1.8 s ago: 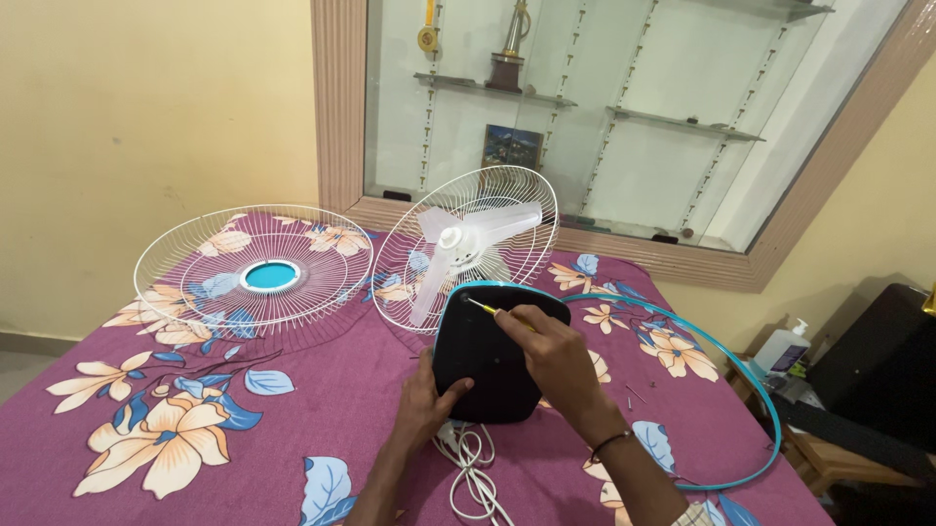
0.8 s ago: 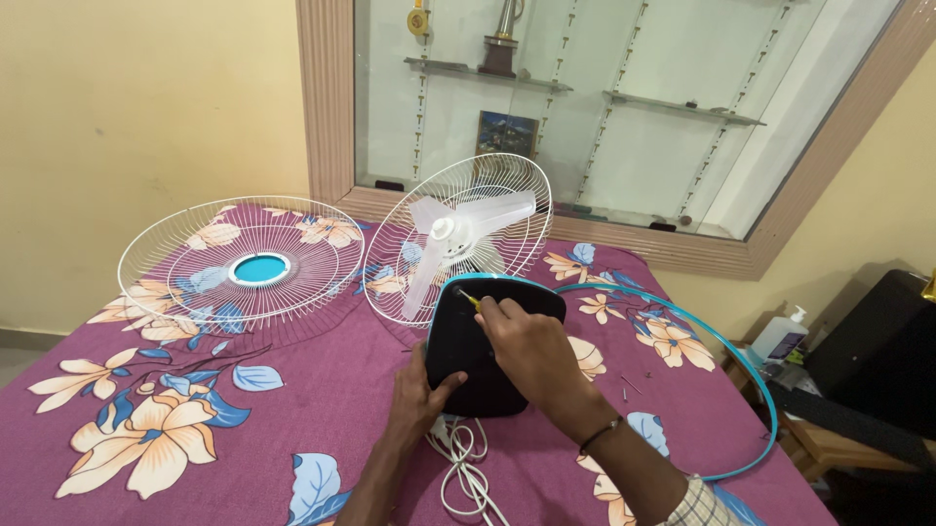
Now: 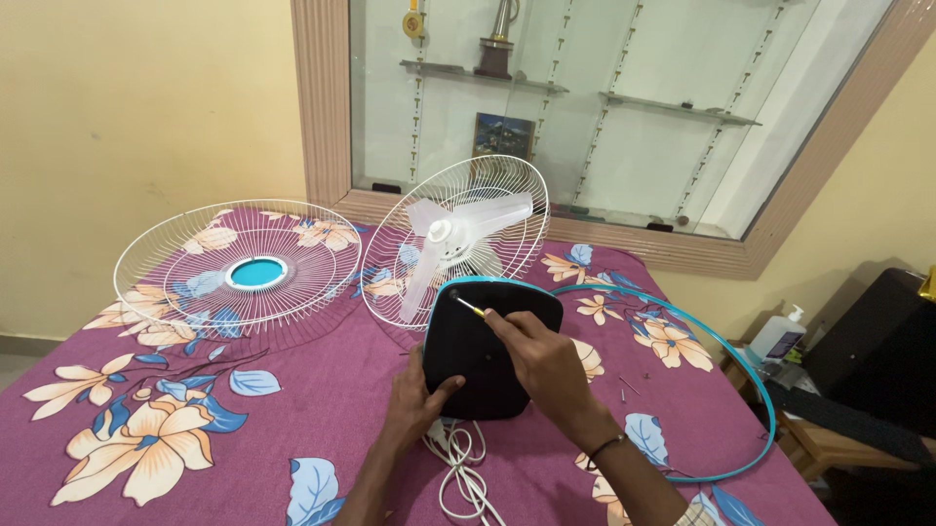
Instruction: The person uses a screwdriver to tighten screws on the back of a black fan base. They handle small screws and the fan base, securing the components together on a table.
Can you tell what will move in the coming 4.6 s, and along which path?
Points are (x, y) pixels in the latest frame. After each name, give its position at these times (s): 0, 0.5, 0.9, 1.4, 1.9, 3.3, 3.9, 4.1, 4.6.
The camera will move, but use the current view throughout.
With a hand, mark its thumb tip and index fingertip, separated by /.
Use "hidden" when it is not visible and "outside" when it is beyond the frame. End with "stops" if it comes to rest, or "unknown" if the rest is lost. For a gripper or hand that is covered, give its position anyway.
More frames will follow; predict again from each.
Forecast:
yellow-handled screwdriver: (483, 313) (485, 312) (482, 303) (474, 304) (470, 304) (484, 314) (480, 307) (475, 305) (464, 303)
left hand: (463, 377)/(438, 342) (464, 377)/(439, 346) (464, 379)/(439, 349) (472, 327)/(434, 279) (473, 318)/(454, 283) stops
right hand: (503, 335)/(487, 309) (510, 333)/(490, 307) (513, 320)/(485, 295) (500, 328)/(477, 298) (496, 326)/(474, 298) (496, 332)/(492, 308) (496, 323)/(485, 303) (502, 324)/(479, 295) (482, 326)/(475, 304)

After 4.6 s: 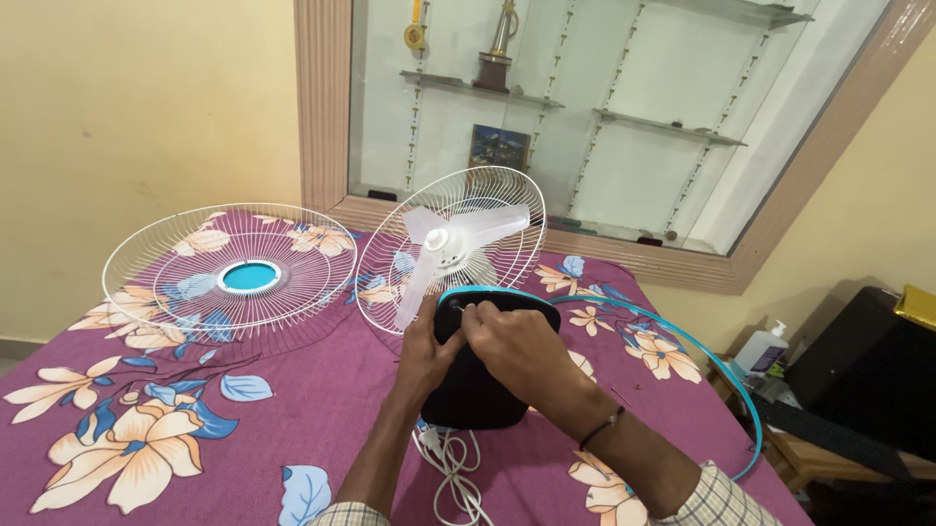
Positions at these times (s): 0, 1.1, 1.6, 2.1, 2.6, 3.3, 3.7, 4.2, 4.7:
yellow-handled screwdriver: (464, 310) (481, 318) (499, 328) (484, 327) (479, 326) (477, 324) (472, 321) (479, 328) (484, 330)
right hand: (481, 333)/(474, 310) (482, 321)/(485, 316) (500, 336)/(497, 321) (493, 341)/(492, 318) (485, 342)/(487, 318) (478, 339)/(484, 319) (470, 328)/(485, 339) (477, 329)/(481, 328) (487, 329)/(487, 330)

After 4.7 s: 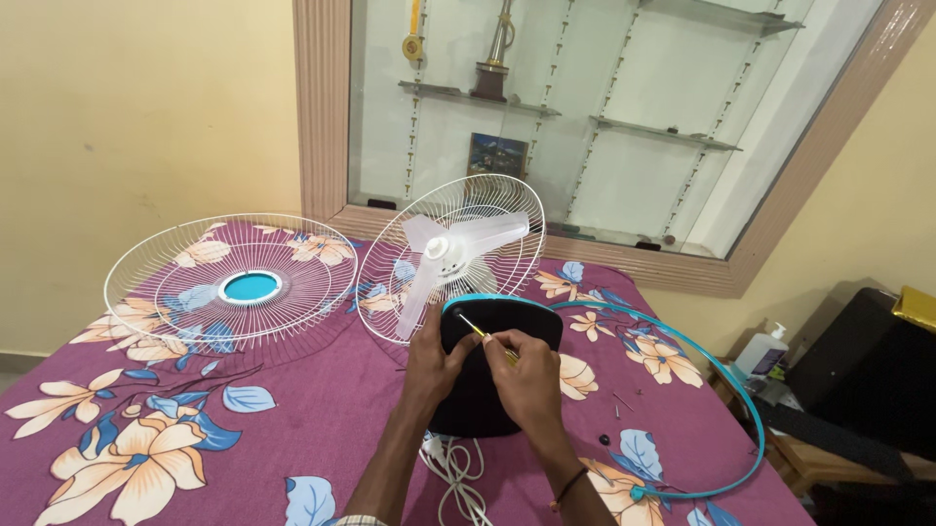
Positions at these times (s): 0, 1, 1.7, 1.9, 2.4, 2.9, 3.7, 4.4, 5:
yellow-handled screwdriver: (487, 339) (554, 375) (585, 404) (577, 418) (568, 433) (581, 455) stops
small black rubber foot: (604, 438) (604, 438) (604, 438) (604, 438) (604, 438) (604, 438) (604, 438) (591, 418) (596, 418)
left hand: (480, 337)/(457, 306) (472, 333)/(441, 293) (449, 375)/(420, 353) (486, 398)/(477, 376) (489, 409)/(493, 384) (501, 406)/(504, 384) (611, 442)/(622, 417) (594, 425)/(593, 416) (602, 425)/(600, 408)
right hand: (490, 338)/(491, 339) (554, 379)/(548, 365) (580, 410)/(581, 401) (572, 422)/(578, 417) (569, 437)/(578, 424) (621, 424)/(617, 417) (674, 441)/(669, 439) (658, 470)/(660, 462) (650, 475)/(653, 473)

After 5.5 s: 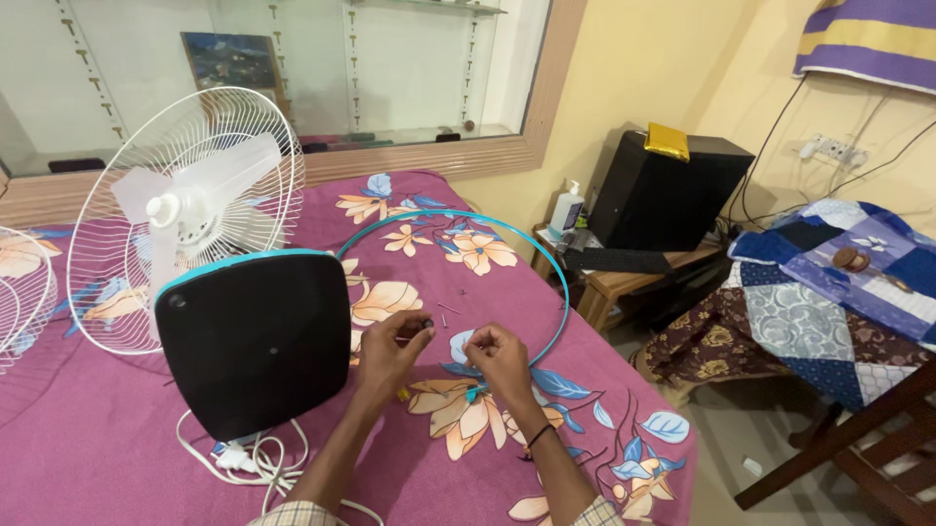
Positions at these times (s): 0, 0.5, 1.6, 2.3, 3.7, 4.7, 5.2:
small black rubber foot: (429, 324) (412, 339) (399, 327) (401, 330) (411, 333) stops
small metal screw: (468, 346) (445, 330) (408, 330) (406, 335) (414, 337) hidden hidden
left hand: (432, 334)/(429, 317) (413, 347)/(408, 332) (400, 335)/(394, 318) (400, 338)/(397, 322) (406, 340)/(405, 330) (405, 347)/(404, 337) (407, 347)/(400, 338)
right hand: (465, 346)/(469, 345) (450, 330)/(447, 326) (410, 337)/(410, 333) (406, 340)/(410, 336) (416, 335)/(414, 331) (418, 344)/(407, 344) (422, 341)/(414, 342)

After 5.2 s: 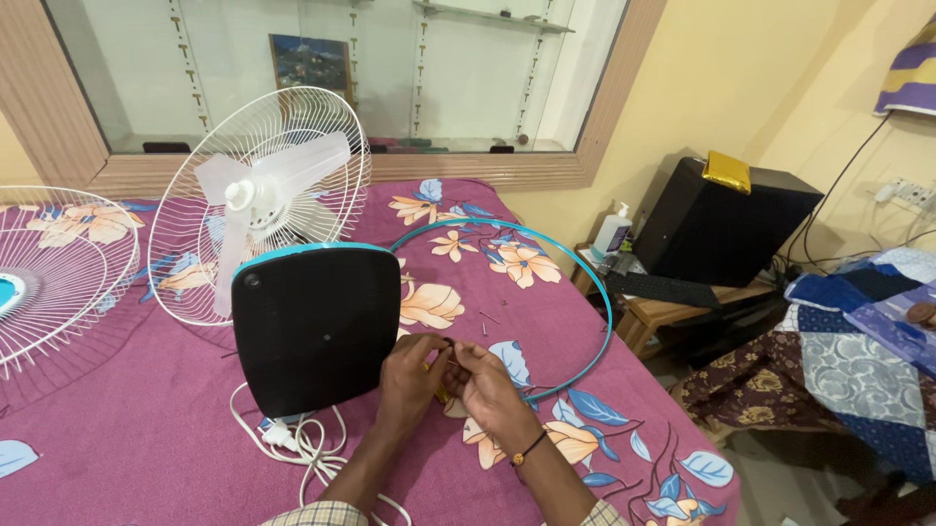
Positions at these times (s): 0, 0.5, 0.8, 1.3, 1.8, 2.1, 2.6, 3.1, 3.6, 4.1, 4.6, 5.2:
right hand: (459, 346)/(451, 347) (455, 346)/(450, 340) (450, 346)/(449, 342) (451, 347)/(450, 341) (450, 350)/(455, 352) (452, 351)/(460, 353) (465, 343)/(464, 346) (474, 374)/(469, 370) (461, 390)/(458, 383) (470, 338)/(472, 338) (459, 343)/(453, 334) (454, 346)/(454, 340)

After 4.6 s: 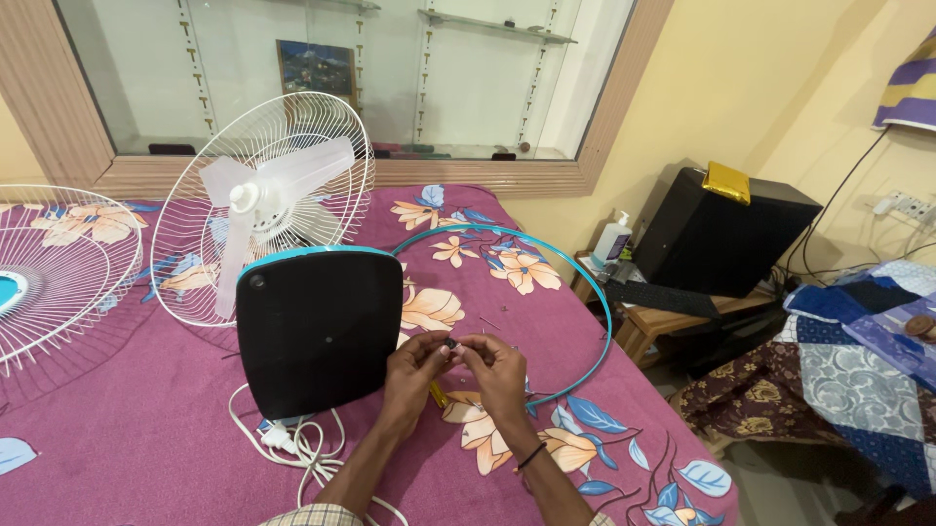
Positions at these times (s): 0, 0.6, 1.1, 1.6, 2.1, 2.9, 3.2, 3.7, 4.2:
table fan with black base: (319, 330) (319, 330) (319, 330) (319, 330) (319, 330) (319, 330) (319, 330) (325, 324) (299, 336)
small black rubber foot: (450, 343) (453, 344) (458, 349) (456, 348) (467, 336) (456, 345) (453, 337) (414, 299) (388, 286)
left hand: (445, 348)/(449, 334) (450, 351)/(453, 337) (452, 355)/(461, 344) (451, 354)/(458, 343) (460, 330)/(469, 325) (434, 332)/(430, 326) (350, 273)/(340, 261) (371, 281)/(358, 228) (344, 284)/(320, 240)
right hand: (464, 348)/(458, 339) (458, 351)/(459, 345) (459, 355)/(466, 340) (462, 352)/(459, 344) (474, 344)/(472, 332) (456, 353)/(455, 344) (456, 344)/(453, 337) (414, 308)/(414, 300) (392, 295)/(392, 282)

